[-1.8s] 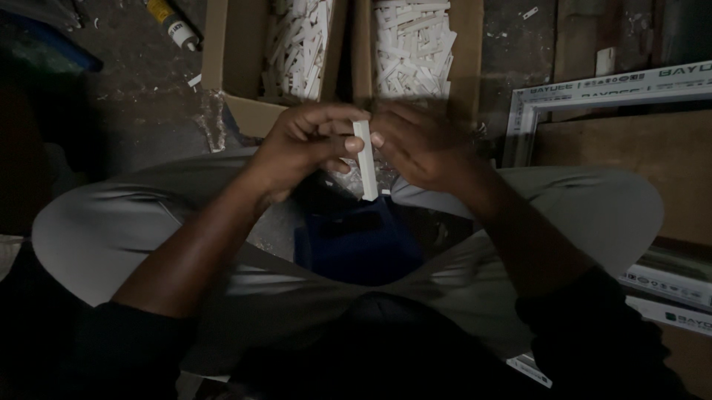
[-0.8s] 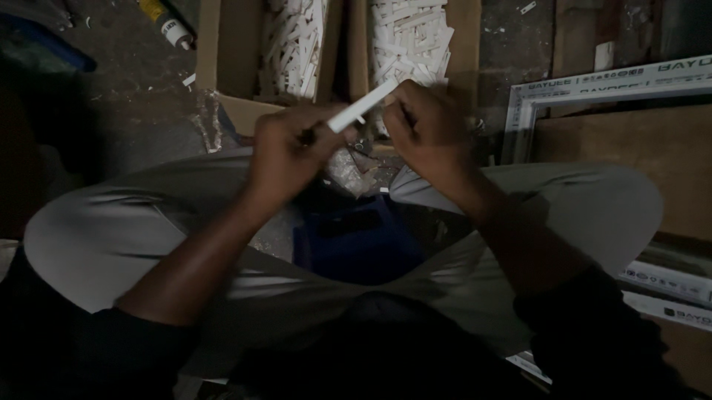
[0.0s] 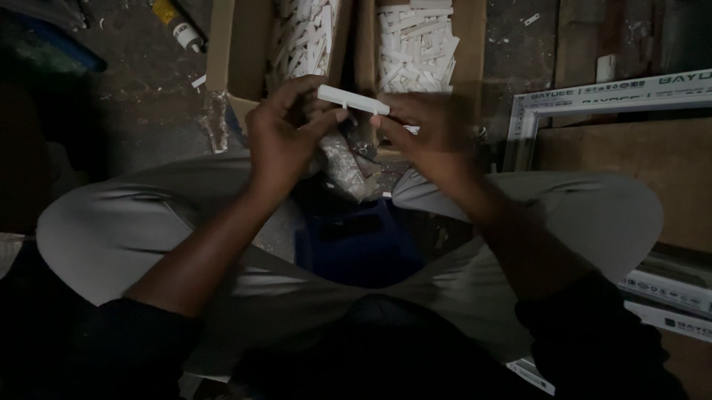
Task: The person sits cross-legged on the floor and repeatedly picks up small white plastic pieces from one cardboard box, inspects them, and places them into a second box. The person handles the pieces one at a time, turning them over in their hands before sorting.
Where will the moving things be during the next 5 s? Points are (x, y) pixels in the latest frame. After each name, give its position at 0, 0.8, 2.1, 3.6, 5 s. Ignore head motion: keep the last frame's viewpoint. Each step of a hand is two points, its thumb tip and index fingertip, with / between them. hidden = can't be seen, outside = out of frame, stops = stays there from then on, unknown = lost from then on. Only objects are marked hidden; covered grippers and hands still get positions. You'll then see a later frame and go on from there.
small white plastic piece: (354, 101) (351, 104) (363, 130) hidden hidden
left hand: (339, 116)/(323, 81) (338, 111)/(325, 82) (351, 143)/(355, 127) (300, 55)/(298, 46) (345, 107)/(347, 104)
right hand: (375, 123)/(381, 100) (369, 125)/(374, 112) (374, 119)/(368, 124) (399, 165)/(385, 139) (370, 125)/(360, 131)

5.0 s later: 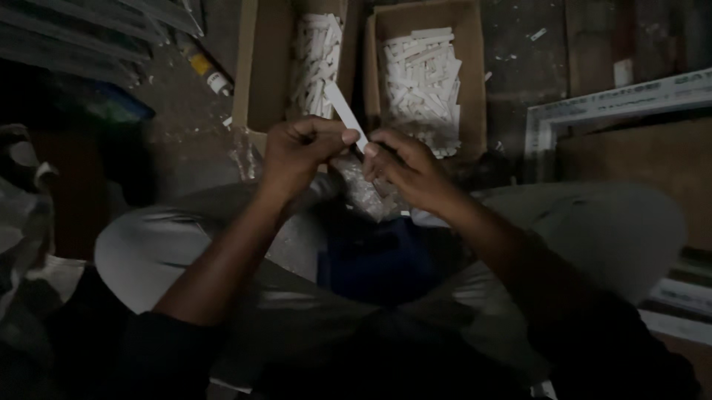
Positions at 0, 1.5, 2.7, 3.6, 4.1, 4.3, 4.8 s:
small white plastic piece: (347, 114) (374, 164) hidden hidden hidden hidden hidden
small white plastic piece: hidden hidden hidden (317, 90) (397, 122) hidden hidden
left hand: (346, 134)/(348, 131) (371, 185)/(370, 175) (311, 103)/(313, 84) (321, 115)/(314, 77) (324, 99)/(321, 81) (303, 90)/(299, 79) (315, 109)/(311, 99)
right hand: (371, 149)/(364, 155) (366, 156)/(359, 137) (391, 195)/(381, 164) (382, 140)/(377, 116) (418, 102)/(416, 92) (420, 108)/(430, 95) (412, 165)/(423, 159)

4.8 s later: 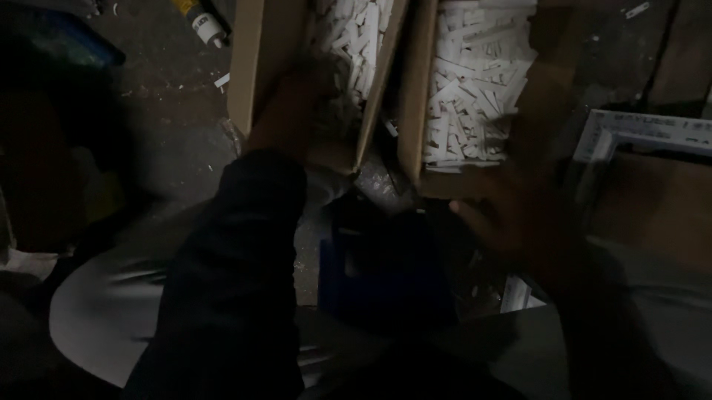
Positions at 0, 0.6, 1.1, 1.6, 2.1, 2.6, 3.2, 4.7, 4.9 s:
small white plastic piece: hidden hidden (424, 142) (428, 141) (423, 164) (421, 133) (419, 157) (413, 161) (407, 156)
left hand: (334, 86)/(330, 70) (330, 58)/(322, 35) (398, 157)/(393, 132) (379, 159)/(381, 125) (373, 171)/(380, 163) (366, 155)/(371, 134) (375, 167)/(378, 137) (376, 167)/(375, 143) (371, 159)/(373, 133)
right hand: (457, 210)/(469, 196) (445, 202)/(449, 167) (461, 156)/(457, 136) (474, 150)/(472, 127) (468, 169)/(461, 150) (483, 148)/(475, 137) (459, 161)/(453, 149) (445, 173)/(449, 166) (443, 171)/(451, 142)

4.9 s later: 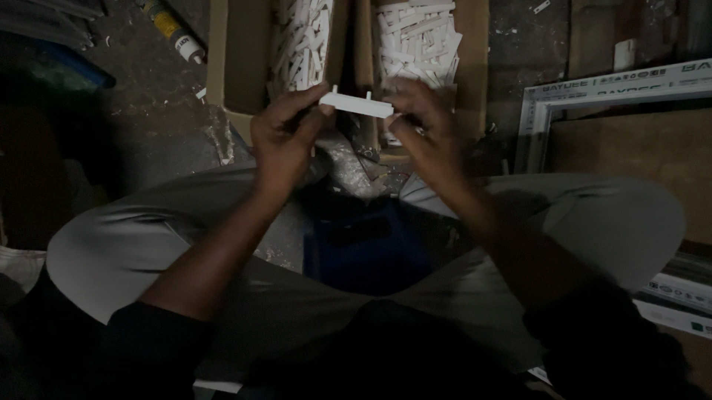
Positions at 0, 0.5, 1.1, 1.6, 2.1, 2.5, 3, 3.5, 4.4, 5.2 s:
small white plastic piece: (356, 104) (383, 149) (360, 127) (408, 108) hidden hidden hidden hidden hidden hidden
white plastic piece with pegs: hidden hidden hidden hidden hidden hidden hidden (348, 145) (364, 121) hidden
left hand: (327, 109)/(325, 86) (358, 142)/(358, 126) (335, 129)/(337, 116) (306, 93)/(297, 61) (302, 56)/(301, 51) (306, 70)/(302, 65) (284, 67)/(274, 55) (327, 124)/(328, 113) (357, 172)/(326, 75) (359, 175)/(329, 73)
right hand: (388, 115)/(390, 88) (377, 127)/(369, 126) (442, 75)/(438, 63) (401, 126)/(401, 102) (400, 182)/(387, 145) (397, 207)/(381, 168) (390, 150)/(391, 131) (365, 162)/(370, 164) (378, 130)/(374, 144) (390, 115)/(393, 121)

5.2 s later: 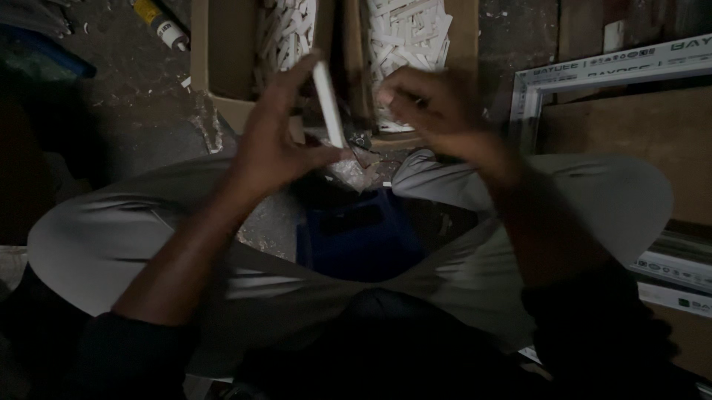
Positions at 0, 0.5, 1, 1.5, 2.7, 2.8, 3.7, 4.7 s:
white plastic piece with pegs: hidden hidden hidden hidden (369, 79) (368, 83) (351, 131) (345, 90)
left hand: (350, 159)/(317, 52) (286, 83)/(243, 16) (293, 59)/(288, 41) (295, 66)/(287, 54) (336, 111)/(338, 108) (340, 111)/(337, 92) (346, 119)/(344, 92) (324, 102)/(310, 73)
right hand: (380, 96)/(384, 103) (417, 98)/(428, 63) (397, 171)/(386, 132) (392, 199)/(378, 158) (387, 77)/(377, 90) (382, 86)/(380, 91) (360, 126)/(358, 125) (371, 99)/(371, 85)

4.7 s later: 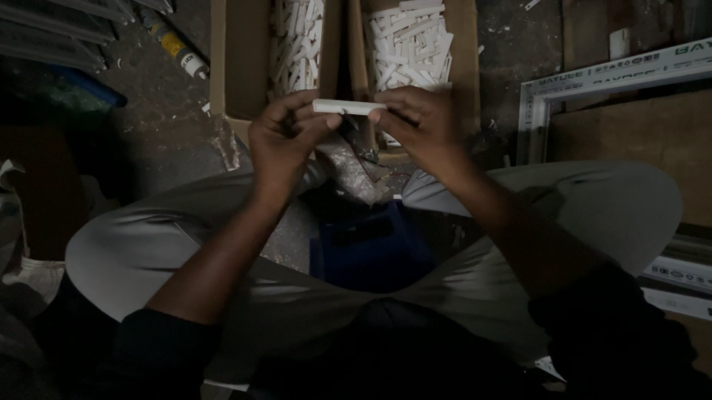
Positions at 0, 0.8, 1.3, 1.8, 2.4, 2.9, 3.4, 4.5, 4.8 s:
white plastic piece with pegs: (349, 108) (344, 109) (346, 109) (345, 107) (348, 115) (362, 90) hidden hidden hidden
flat white plastic strip: hidden hidden hidden (344, 113) (340, 121) (325, 120) (320, 128) hidden hidden
left hand: (329, 119)/(316, 94) (333, 119)/(315, 95) (333, 123)/(312, 97) (333, 121)/(309, 104) (337, 126)/(321, 85) (330, 120)/(313, 82) (318, 117)/(309, 86) (287, 94)/(273, 70) (262, 81)/(250, 57)
right hand: (374, 115)/(374, 102) (372, 123)/(374, 106) (371, 123)/(375, 97) (372, 121)/(377, 103) (369, 131)/(365, 128) (382, 106)/(376, 105) (425, 90)/(430, 72) (413, 99)/(428, 74) (394, 160)/(393, 127)

